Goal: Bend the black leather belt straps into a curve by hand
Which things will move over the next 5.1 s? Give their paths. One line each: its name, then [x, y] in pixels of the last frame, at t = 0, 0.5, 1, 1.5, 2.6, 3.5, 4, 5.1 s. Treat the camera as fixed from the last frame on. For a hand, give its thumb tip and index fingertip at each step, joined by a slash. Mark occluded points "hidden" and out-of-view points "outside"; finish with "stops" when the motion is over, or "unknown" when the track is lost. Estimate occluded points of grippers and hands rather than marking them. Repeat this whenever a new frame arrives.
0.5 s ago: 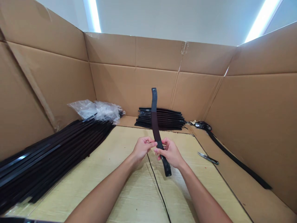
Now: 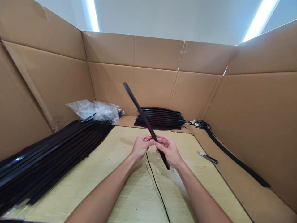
black leather belt strap: [148, 125] [147, 124] [148, 127] [151, 129] [141, 124] [150, 135] [155, 141] [151, 139]
black leather belt strap: [233, 158] [233, 158] [233, 158] [233, 158] [233, 158] [233, 158] [233, 158] [185, 187]
thin black cord: [157, 185] [157, 185] [157, 185] [158, 185] [173, 187] [176, 183] [171, 188] [174, 191]
left hand: [158, 141]/[153, 139] [157, 140]/[150, 143] [158, 143]/[154, 140] [157, 142]/[150, 142] [157, 138]/[156, 137] [155, 141]/[155, 139] [157, 146]/[158, 147] [154, 141]/[153, 140]
right hand: [155, 143]/[155, 137] [156, 142]/[157, 143] [153, 149]/[154, 136] [153, 149]/[155, 141] [161, 151]/[154, 139] [159, 142]/[156, 139] [199, 142]/[199, 137] [186, 185]/[183, 179]

